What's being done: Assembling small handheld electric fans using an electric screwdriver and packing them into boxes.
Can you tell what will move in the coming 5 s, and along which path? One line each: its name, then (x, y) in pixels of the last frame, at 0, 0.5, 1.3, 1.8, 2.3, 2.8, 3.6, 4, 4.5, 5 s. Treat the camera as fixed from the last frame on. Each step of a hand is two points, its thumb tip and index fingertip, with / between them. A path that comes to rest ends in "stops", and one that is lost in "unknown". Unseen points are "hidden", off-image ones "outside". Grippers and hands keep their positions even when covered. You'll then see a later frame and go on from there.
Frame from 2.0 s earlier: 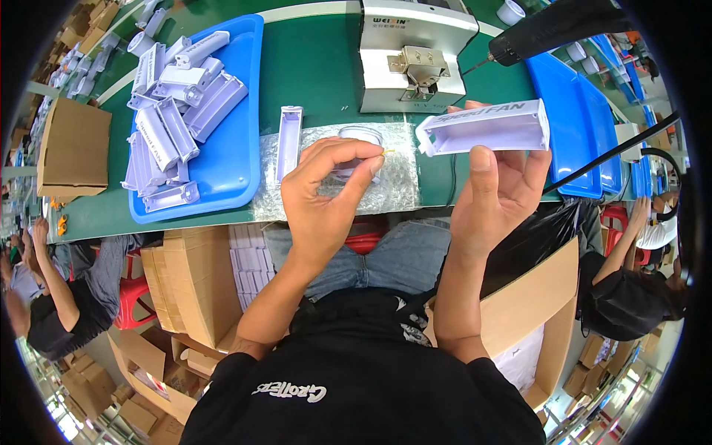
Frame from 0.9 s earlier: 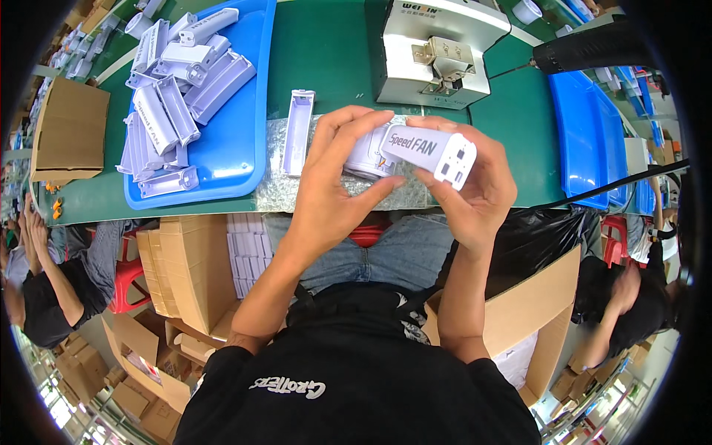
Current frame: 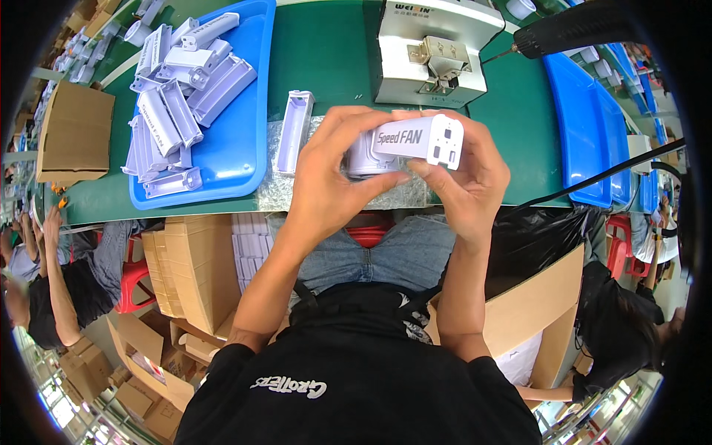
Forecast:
lavender Speed FAN handle shell: (414, 140) (422, 128) (386, 128) (389, 125) (414, 118) (405, 118) (421, 118) (427, 119) (402, 111) (406, 113)
round lavender fan motor housing: (365, 156) (382, 156) (368, 162) (378, 162) (393, 153) stops
black electric screwdriver: (571, 29) (571, 29) (571, 29) (600, 59) (653, 141) (592, 24) (657, 124) (638, 109) hidden (599, 29)
left hand: (399, 179)/(394, 118) (405, 171)/(390, 122) (375, 180)/(360, 131) (386, 181)/(374, 128) (403, 175)/(394, 117) (401, 176)/(387, 118) (406, 177)/(392, 115) (408, 175)/(399, 115) (402, 173)/(387, 118) (399, 174)/(383, 117)
right hand: (410, 167)/(425, 115) (405, 183)/(422, 147) (388, 209)/(396, 195) (605, 63)/(596, 31) unknown

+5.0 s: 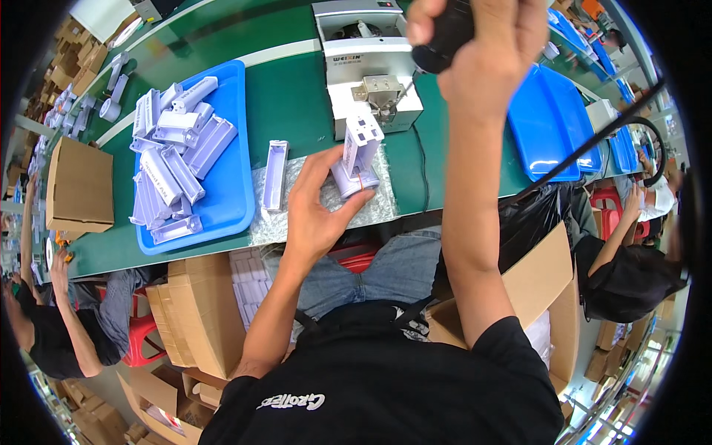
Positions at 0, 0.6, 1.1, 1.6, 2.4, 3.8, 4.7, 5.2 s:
lavender Speed FAN handle shell: (362, 144) (371, 141) (370, 143) (370, 144) (362, 142) (359, 145) (220, 13) (191, 36)
round lavender fan motor housing: (356, 178) (358, 179) (358, 179) (360, 179) (356, 178) (355, 179) (215, 52) (183, 56)
black electric screwdriver: (456, 29) (486, 72) (476, 76) (539, 55) (507, 65) (585, 123) (524, 35) (524, 35)
left hand: (365, 195)/(343, 151) (373, 195)/(351, 148) (373, 196)/(347, 148) (374, 196)/(352, 150) (368, 194)/(347, 150) (367, 194)/(348, 152) (216, 48)/(217, 33) (185, 29)/(182, 19)
right hand: outside (589, 63)/(459, 17) (526, 26)/outside (613, 58)/(544, 14) unknown

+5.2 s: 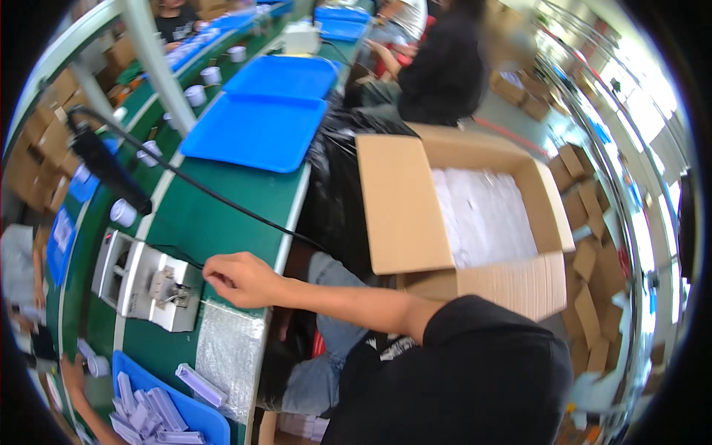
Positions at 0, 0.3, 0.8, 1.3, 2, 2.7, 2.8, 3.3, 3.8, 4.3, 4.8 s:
clear plastic cup: hidden hidden hidden (450, 266) (462, 273) (329, 67) (316, 67) (302, 80) stops
clear plastic cup: hidden hidden hidden hidden hidden (347, 65) (334, 68) (322, 72) stops
clear plastic cup: hidden hidden hidden hidden hidden hidden hidden hidden hidden (492, 165) (314, 87)
left hand: (78, 350)/(69, 346) (97, 323)/(89, 331) (294, 372)/(275, 350) (383, 308)/(367, 300) (370, 321)/(360, 312) (367, 318)/(361, 305) (366, 317)/(361, 306) (364, 315)/(362, 306) (359, 311)/(353, 295) (362, 311)/(357, 297) (363, 310)/(358, 300)
right hand: (218, 274)/(215, 269) (231, 326)/(230, 322) (445, 214)/(450, 216) (449, 280)/(447, 256) (453, 282)/(450, 266) (339, 73)/(342, 68) (313, 72)/(318, 71) (330, 77)/(331, 74) (491, 183)/(504, 176) (491, 162)/(501, 155) (318, 82)/(327, 67)

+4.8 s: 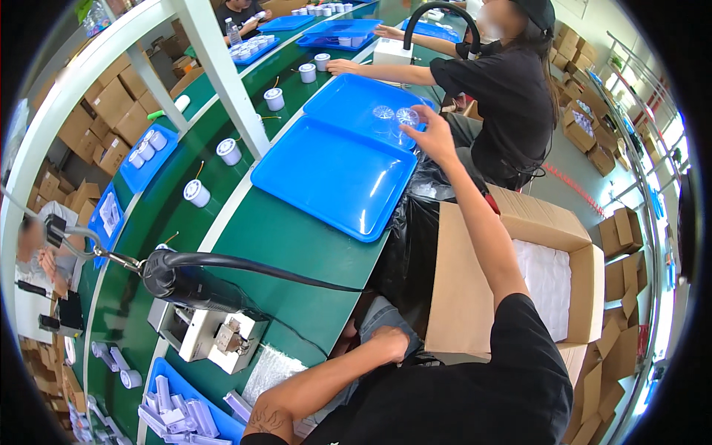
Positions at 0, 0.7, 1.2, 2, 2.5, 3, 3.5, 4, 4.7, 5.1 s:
white packing paper sheet: (545, 284) (545, 284) (527, 279) (539, 234) (450, 179) (421, 202) hidden hidden (427, 188) (427, 188)
left hand: (397, 358)/(395, 346) (401, 361)/(399, 343) (399, 365)/(398, 348) (396, 356)/(394, 338) (396, 352)/(393, 337) (399, 352)/(397, 339) (413, 342)/(412, 328) (402, 334)/(395, 320) (393, 344)/(389, 328) (388, 339)/(385, 323)
right hand: (408, 129)/(419, 111) (540, 262)/(558, 259) (535, 288)/(543, 287) (555, 252)/(548, 246) (439, 210)/(440, 205) (407, 214)/(404, 214) (381, 217)/(378, 218) (434, 188)/(433, 190) (503, 269)/(510, 250) (479, 260)/(491, 238)

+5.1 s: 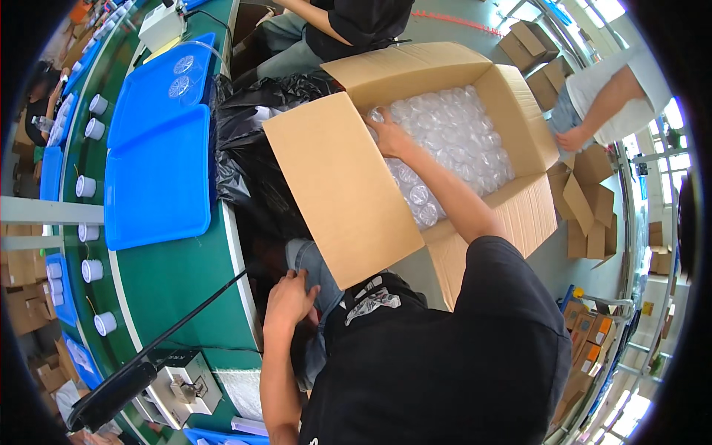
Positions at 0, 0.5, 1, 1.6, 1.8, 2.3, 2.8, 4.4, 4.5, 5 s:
clear plastic bag: hidden hidden hidden (390, 127) (381, 123) (294, 95) (161, 160) (160, 108) (156, 111) (173, 132)
clear plastic cup: hidden hidden hidden hidden hidden (292, 98) (160, 164) (168, 123) (165, 127) hidden
left hand: (315, 288)/(304, 274) (316, 290)/(303, 275) (318, 291)/(305, 276) (322, 288)/(308, 277) (322, 288)/(307, 278) (328, 282)/(316, 272) (322, 273)/(311, 268) stops
right hand: (362, 146)/(362, 115) (369, 152)/(360, 127) (364, 149)/(357, 126) (373, 145)/(371, 129) (369, 148)/(373, 127) (310, 112)/(303, 69) (176, 167)/(155, 135) (146, 82)/(153, 76) (142, 77)/(150, 70) (145, 129)/(155, 106)

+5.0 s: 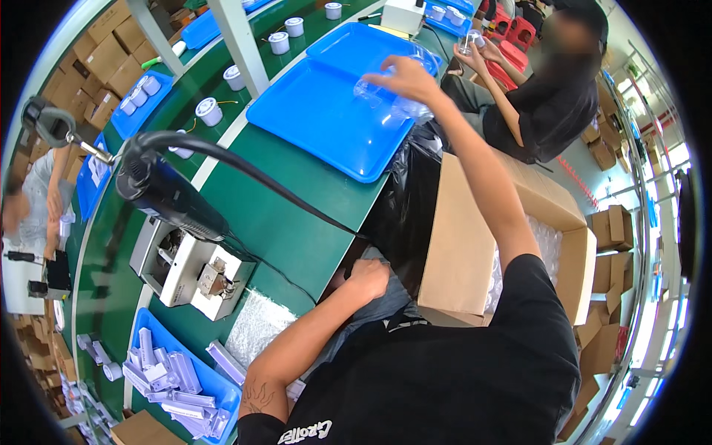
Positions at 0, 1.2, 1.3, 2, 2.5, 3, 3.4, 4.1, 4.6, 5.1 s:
clear plastic bag of cups: hidden hidden hidden (502, 220) (495, 214) (524, 201) (419, 78) (394, 60) (400, 60) (387, 64)
right hand: (370, 75)/(384, 68) (500, 234)/(512, 225) (500, 233)/(513, 222) (486, 230)/(500, 204) (480, 223)/(491, 205) (517, 214)/(530, 190) (422, 95)/(423, 60) (388, 35)/(395, 36) (395, 22)/(406, 27) (377, 24)/(383, 23)

